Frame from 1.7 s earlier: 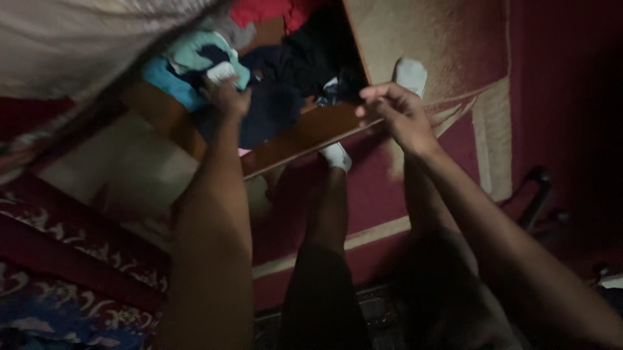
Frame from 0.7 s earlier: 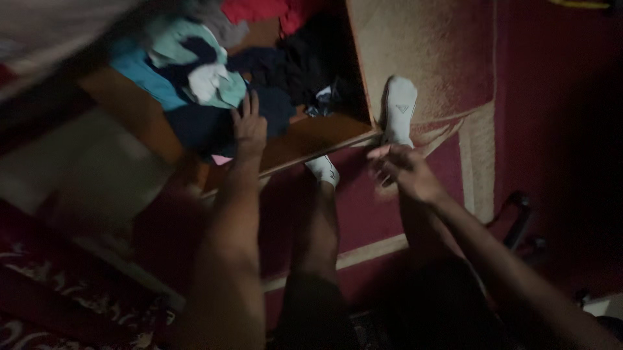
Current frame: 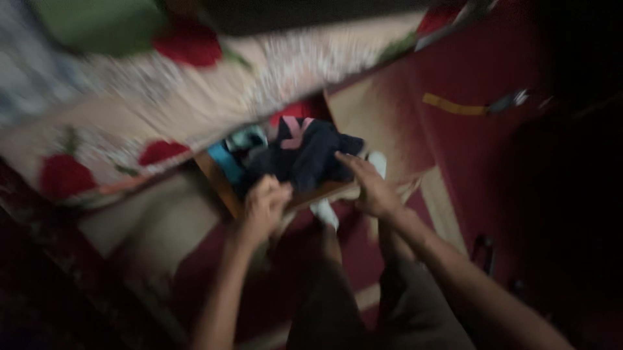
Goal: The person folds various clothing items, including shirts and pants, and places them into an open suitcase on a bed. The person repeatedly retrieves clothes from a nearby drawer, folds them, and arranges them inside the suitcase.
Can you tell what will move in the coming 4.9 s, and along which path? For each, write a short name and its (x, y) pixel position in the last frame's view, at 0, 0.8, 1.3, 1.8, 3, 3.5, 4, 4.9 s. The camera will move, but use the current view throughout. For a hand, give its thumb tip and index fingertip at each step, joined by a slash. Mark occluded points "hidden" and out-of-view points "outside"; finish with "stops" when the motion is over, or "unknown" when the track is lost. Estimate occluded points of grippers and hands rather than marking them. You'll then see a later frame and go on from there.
right hand: (345, 198)/(345, 168) (496, 166)/(498, 104) outside unknown

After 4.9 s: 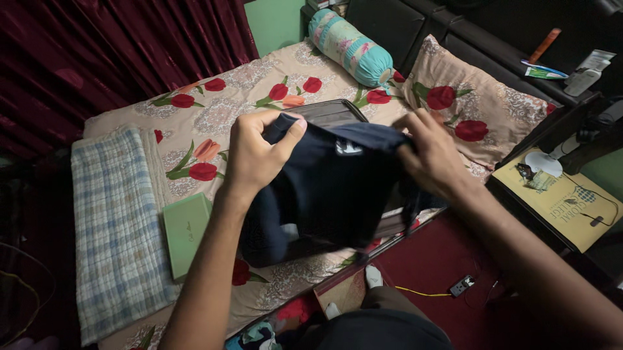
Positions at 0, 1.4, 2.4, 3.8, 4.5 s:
navy T-shirt with pink print: (329, 185) (388, 154) (299, 138) (300, 170) (305, 174)
left hand: (302, 121)/(294, 125) (302, 142)/(303, 134) (235, 93)/(217, 88) (265, 105)/(254, 90) (248, 182)/(233, 173)
right hand: (399, 148)/(396, 124) (446, 79)/(446, 93) (372, 40)/(376, 56) (294, 121)/(280, 108) (343, 118)/(359, 133)

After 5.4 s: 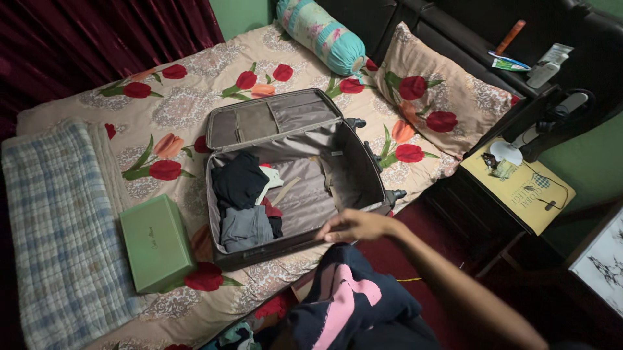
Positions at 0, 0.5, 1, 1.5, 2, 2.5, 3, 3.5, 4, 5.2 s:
navy T-shirt with pink print: (352, 301) (349, 268) (347, 265) (356, 280) (371, 263) (359, 224) (331, 188) (300, 161) (284, 182) (291, 207)
left hand: (314, 234)/(313, 216) (301, 229)/(312, 214) (295, 246)/(276, 223) (346, 263)/(350, 252) (353, 259)/(359, 273) (327, 241)/(351, 246) (313, 193)/(299, 199) (288, 173)/(291, 178) (292, 199)/(295, 203) (306, 281)/(310, 283)
right hand: (329, 242)/(321, 242) (349, 272)/(340, 268) (354, 286)/(342, 275) (367, 305)/(349, 289) (404, 264)/(367, 246) (373, 216)/(362, 208) (342, 175)/(344, 168) (310, 158)/(310, 154) (294, 170)/(282, 159) (284, 216)/(287, 204)

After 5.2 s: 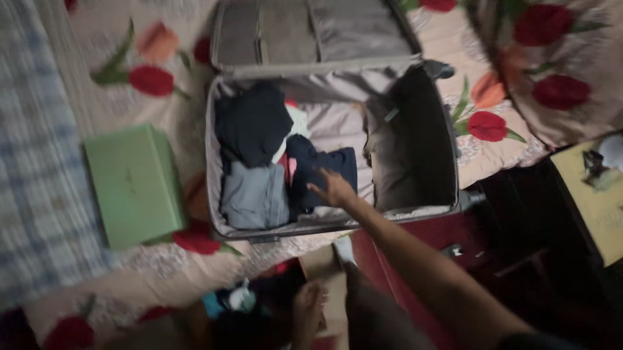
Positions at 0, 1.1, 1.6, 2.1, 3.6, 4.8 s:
navy T-shirt with pink print: (321, 175) hidden hidden hidden hidden outside
black tank top: hidden (301, 268) (301, 268) (299, 264) outside hidden
left hand: (319, 287)/(323, 286) (271, 280)/(271, 279) (282, 254)/(281, 245) (288, 261)/(284, 257) outside outside
right hand: (309, 187)/(317, 166) (322, 302)/(319, 294) (317, 306)/(314, 302) (319, 313)/(315, 308) outside unknown

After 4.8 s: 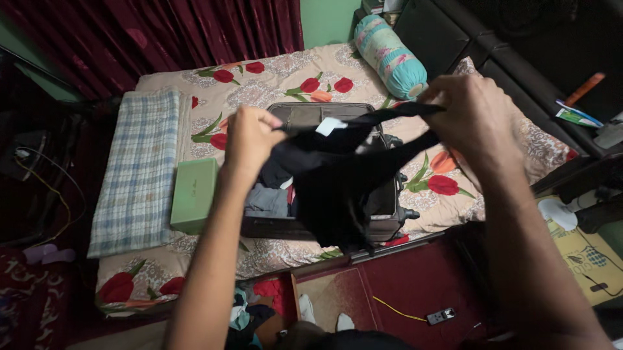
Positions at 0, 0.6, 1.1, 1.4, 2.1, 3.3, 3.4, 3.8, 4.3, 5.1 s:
black tank top: (346, 180) (335, 117) (327, 121) (330, 149) (323, 99) (294, 109) (293, 104) (286, 102) (275, 96) (272, 80)
left hand: (284, 137)/(278, 128) (308, 55)/(311, 67) (339, 138)/(332, 136) (332, 113)/(320, 95) (304, 96)/(291, 96) (259, 35)/(261, 4) (251, 35)/(253, 6) (215, 19)/outside (168, 27)/(179, 46) (200, 46)/outside
right hand: (421, 113)/(421, 97) (407, 52)/(410, 69) (365, 79)/(376, 73) (375, 66)/(383, 57) (374, 53)/(371, 56) (362, 92)/(365, 71) (373, 88)/(374, 74) (376, 38)/(371, 51) (353, 21)/(351, 23) (359, 37)/outside

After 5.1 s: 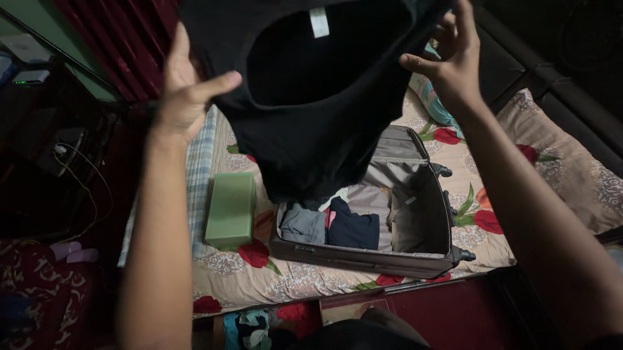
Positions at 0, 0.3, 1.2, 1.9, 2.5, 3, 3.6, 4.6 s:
black tank top: (310, 112) (326, 106) (333, 175) (343, 170) (355, 163) (364, 186) (357, 190) (428, 219)
left hand: (235, 79)/(188, 21) (256, 83)/(228, 26) (285, 145)/(259, 110) (285, 136)/(284, 127) (317, 118)/(317, 125) (319, 137)/(319, 148) (347, 171)/(357, 160) (388, 319)/(410, 316)
right hand: (402, 63)/(442, 1) (401, 70)/(462, 7) (388, 126)/(392, 130) (413, 116)/(404, 121) (420, 117)/(414, 128) (445, 137)/(436, 142) (358, 180)/(354, 163) (444, 126)/(435, 129)

